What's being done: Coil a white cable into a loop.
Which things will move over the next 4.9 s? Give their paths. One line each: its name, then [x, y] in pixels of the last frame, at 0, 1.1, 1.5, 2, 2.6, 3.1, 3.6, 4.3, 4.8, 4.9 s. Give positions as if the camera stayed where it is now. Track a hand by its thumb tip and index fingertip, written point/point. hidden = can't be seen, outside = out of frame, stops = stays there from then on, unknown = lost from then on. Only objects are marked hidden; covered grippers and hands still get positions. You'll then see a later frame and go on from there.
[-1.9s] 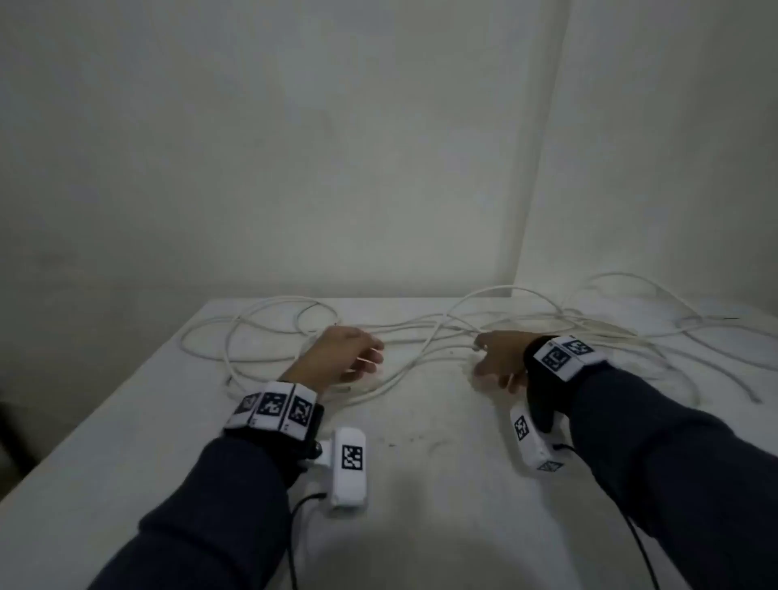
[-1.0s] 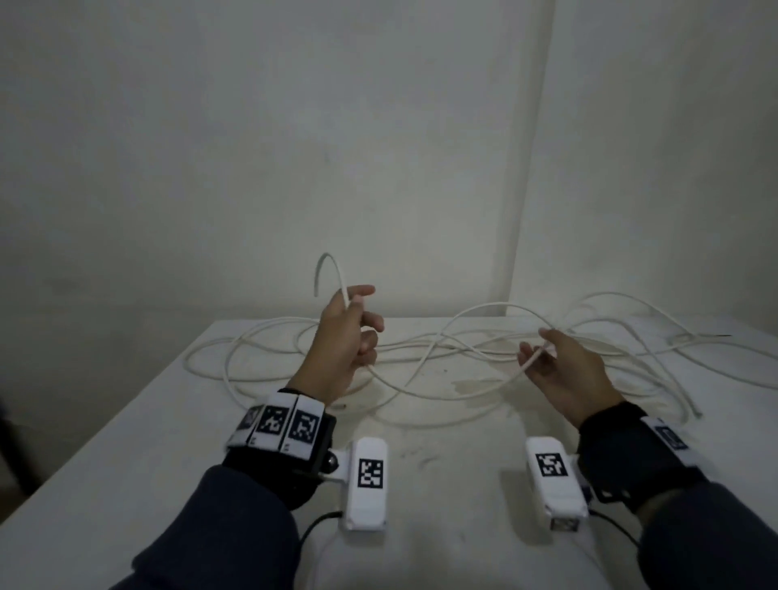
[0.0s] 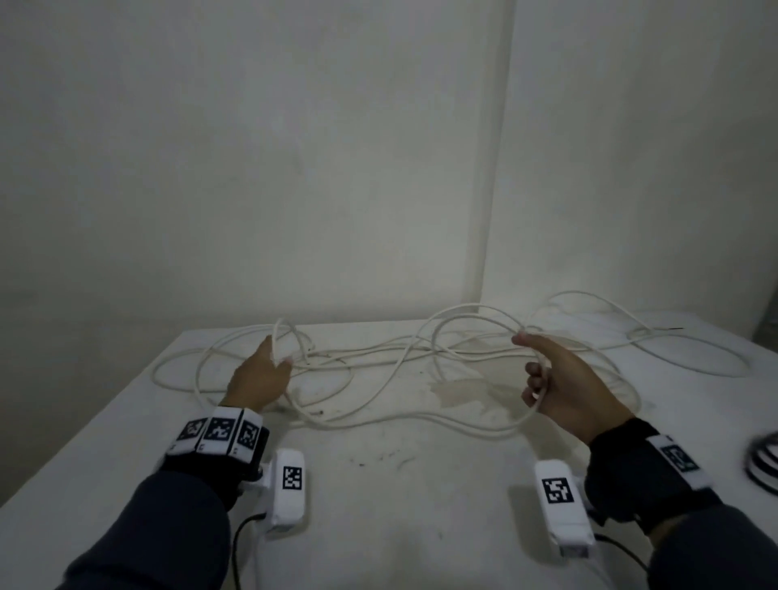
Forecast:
white cable: [419, 416] [443, 396] [394, 430] [373, 456] [369, 470] [355, 387] [353, 394] [344, 397] [371, 406] [369, 407]
left hand: [295, 354]/[277, 335] [340, 332]/[306, 302] [366, 393]/[379, 401] [326, 395]/[339, 381] [328, 376]/[338, 356] [379, 410]/[381, 397] [376, 422]/[386, 409] [359, 393]/[363, 396] [346, 388]/[353, 386] [339, 387]/[348, 376]
right hand: [515, 336]/[513, 341] [514, 342]/[511, 356] [442, 372]/[440, 384] [463, 381]/[464, 383] [414, 385]/[415, 391] [383, 408]/[406, 396] [383, 398]/[391, 386] [400, 392]/[398, 395] [418, 370]/[411, 383] [413, 372]/[409, 387]

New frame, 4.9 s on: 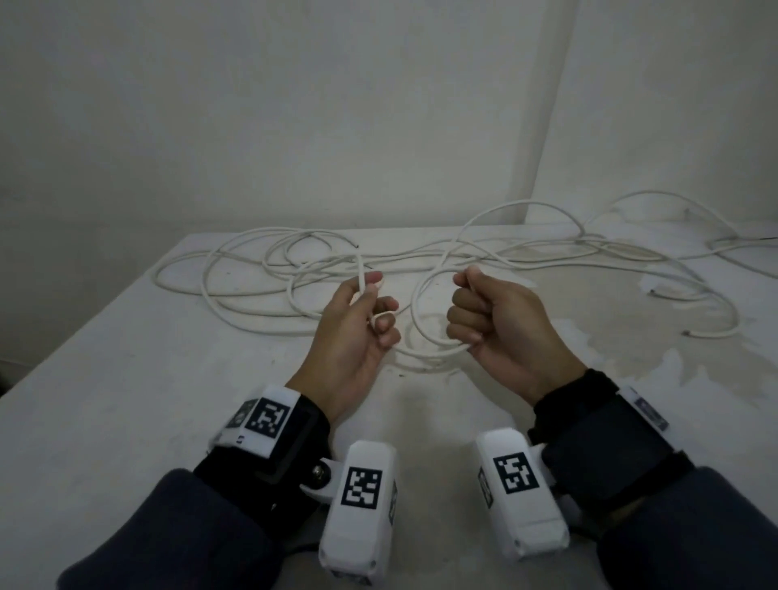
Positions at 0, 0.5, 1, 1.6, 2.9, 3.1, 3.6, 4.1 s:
white cable: [415, 307] [409, 317] [435, 309] [426, 314] [419, 305] [423, 306] [407, 323] [428, 369]
left hand: [373, 286]/[384, 273] [415, 287]/[434, 269] [417, 286]/[418, 320] [395, 276]/[414, 302] [382, 287]/[398, 304] [392, 288]/[410, 308] [378, 269]/[400, 297] [420, 271]/[437, 306]
right hand: [467, 269]/[464, 284] [438, 285]/[470, 303] [440, 303]/[432, 301] [424, 301]/[415, 298] [477, 267]/[465, 264] [480, 268]/[473, 266] [453, 281]/[436, 288] [436, 282]/[440, 267]

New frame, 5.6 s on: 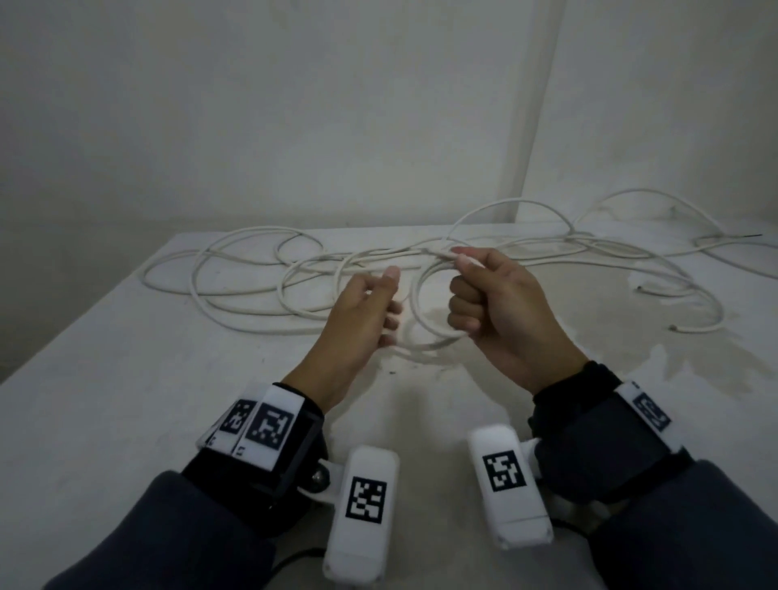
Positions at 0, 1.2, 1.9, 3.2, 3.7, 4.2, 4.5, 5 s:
white cable: [416, 304] [408, 319] [407, 332] [399, 328] [385, 310] [410, 318] [409, 316] [415, 323]
left hand: [394, 270]/[402, 294] [391, 288]/[404, 270] [409, 305]/[435, 273] [389, 277]/[395, 288] [359, 254]/[371, 270] [384, 277]/[398, 278] [378, 270]/[393, 267] [398, 266]/[412, 281]
right hand: [455, 261]/[454, 257] [434, 283]/[433, 289] [424, 291]/[425, 294] [434, 291]/[429, 297] [409, 286]/[379, 256] [421, 276]/[394, 268] [406, 296]/[392, 269] [445, 251]/[428, 247]

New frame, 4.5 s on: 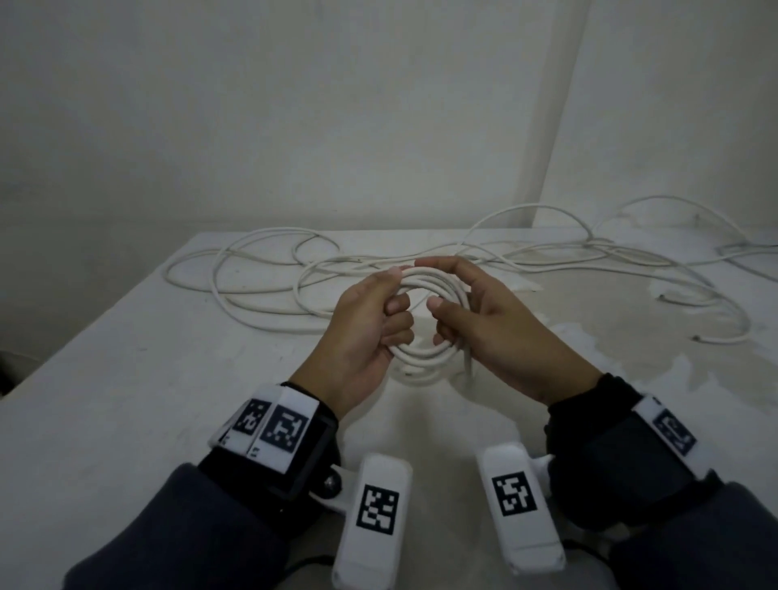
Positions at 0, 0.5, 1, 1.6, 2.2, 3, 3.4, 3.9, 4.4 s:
white cable: [428, 317] [434, 324] [405, 307] [440, 314] [434, 343] [465, 286] [456, 288] [441, 303] [441, 314]
left hand: [398, 271]/[412, 269] [418, 267]/[432, 283] [371, 246]/[377, 270] [409, 279]/[415, 273] [427, 262]/[441, 290] [419, 295]/[421, 336] [404, 271]/[433, 272] [384, 250]/[453, 247] [426, 280]/[440, 256]
right hand: [426, 297]/[411, 270] [466, 254]/[449, 249] [437, 285]/[419, 275] [461, 269]/[448, 267] [426, 281]/[419, 298] [508, 233]/[481, 225] [494, 251]/[473, 243] [469, 266]/[456, 268] [461, 273]/[436, 256]

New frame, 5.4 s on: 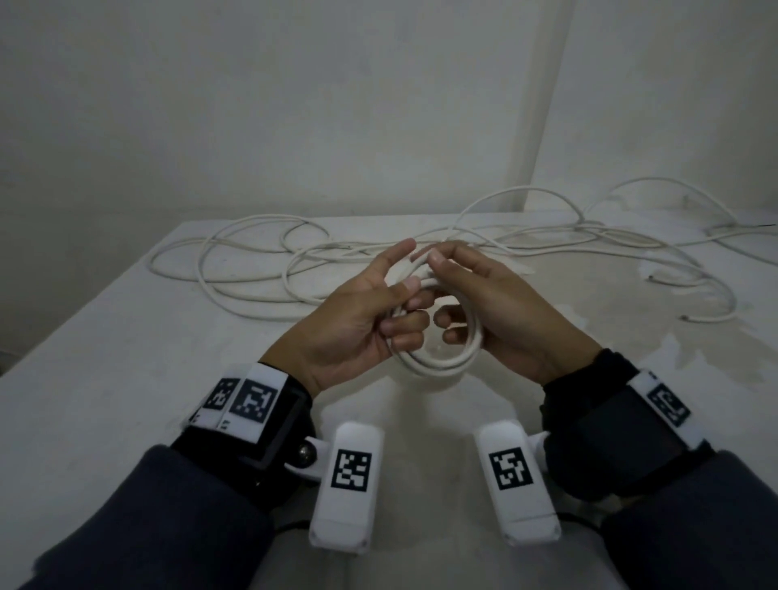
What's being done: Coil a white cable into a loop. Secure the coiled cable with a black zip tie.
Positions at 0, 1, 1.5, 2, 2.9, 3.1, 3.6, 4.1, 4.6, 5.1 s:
white cable: [438, 324] [413, 316] [439, 307] [416, 333] [530, 342] [572, 343] [568, 345] [536, 336] [385, 343] [397, 349]
black zip tie: hidden hidden hidden hidden hidden hidden hidden [726, 255] [406, 287] [427, 277]
left hand: [424, 281]/[432, 239] [390, 271]/[403, 261] [413, 275]/[429, 262] [404, 302]/[426, 295] [532, 300]/[543, 312] [573, 301]/[587, 314] [570, 302]/[583, 315] [536, 297]/[554, 305] [384, 298]/[392, 308] [399, 280]/[405, 316]
right hand: [427, 252]/[415, 264] [425, 271]/[428, 278] [443, 269]/[446, 266] [430, 320]/[450, 317] [676, 324]/[688, 328] outside outside [718, 251]/[748, 235] [402, 297]/[404, 282] [408, 291]/[407, 292]

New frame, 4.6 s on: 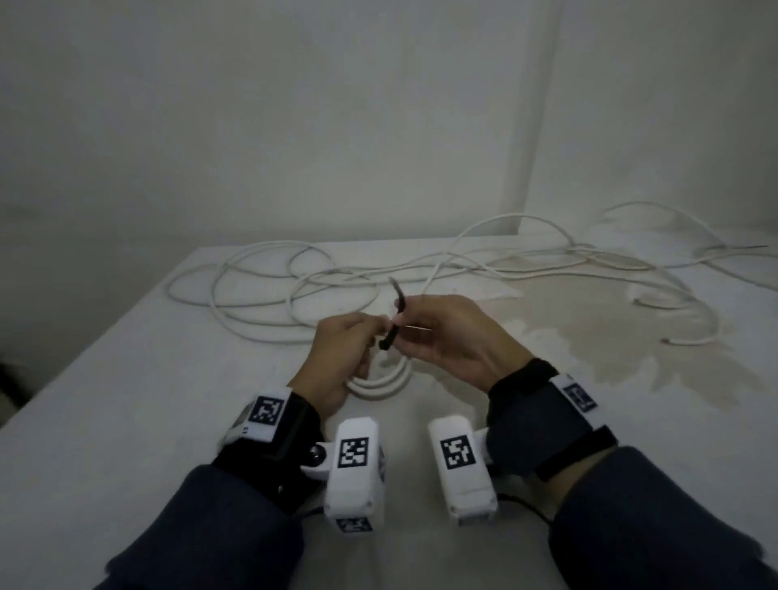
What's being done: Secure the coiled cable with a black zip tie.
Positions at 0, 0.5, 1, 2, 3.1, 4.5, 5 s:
black zip tie: [397, 314] [416, 305] [428, 308] [428, 315] [406, 329] [407, 318] [400, 318]
left hand: [380, 322]/[386, 332] [393, 306]/[399, 340] [383, 321]/[388, 343] [393, 320]/[404, 330] [390, 310]/[398, 300] stops
right hand: [395, 323]/[395, 310] [399, 318]/[399, 319] [397, 348]/[403, 336] [404, 352]/[410, 339] [401, 314]/[390, 296] [404, 326]/[401, 309] [398, 338]/[395, 309]

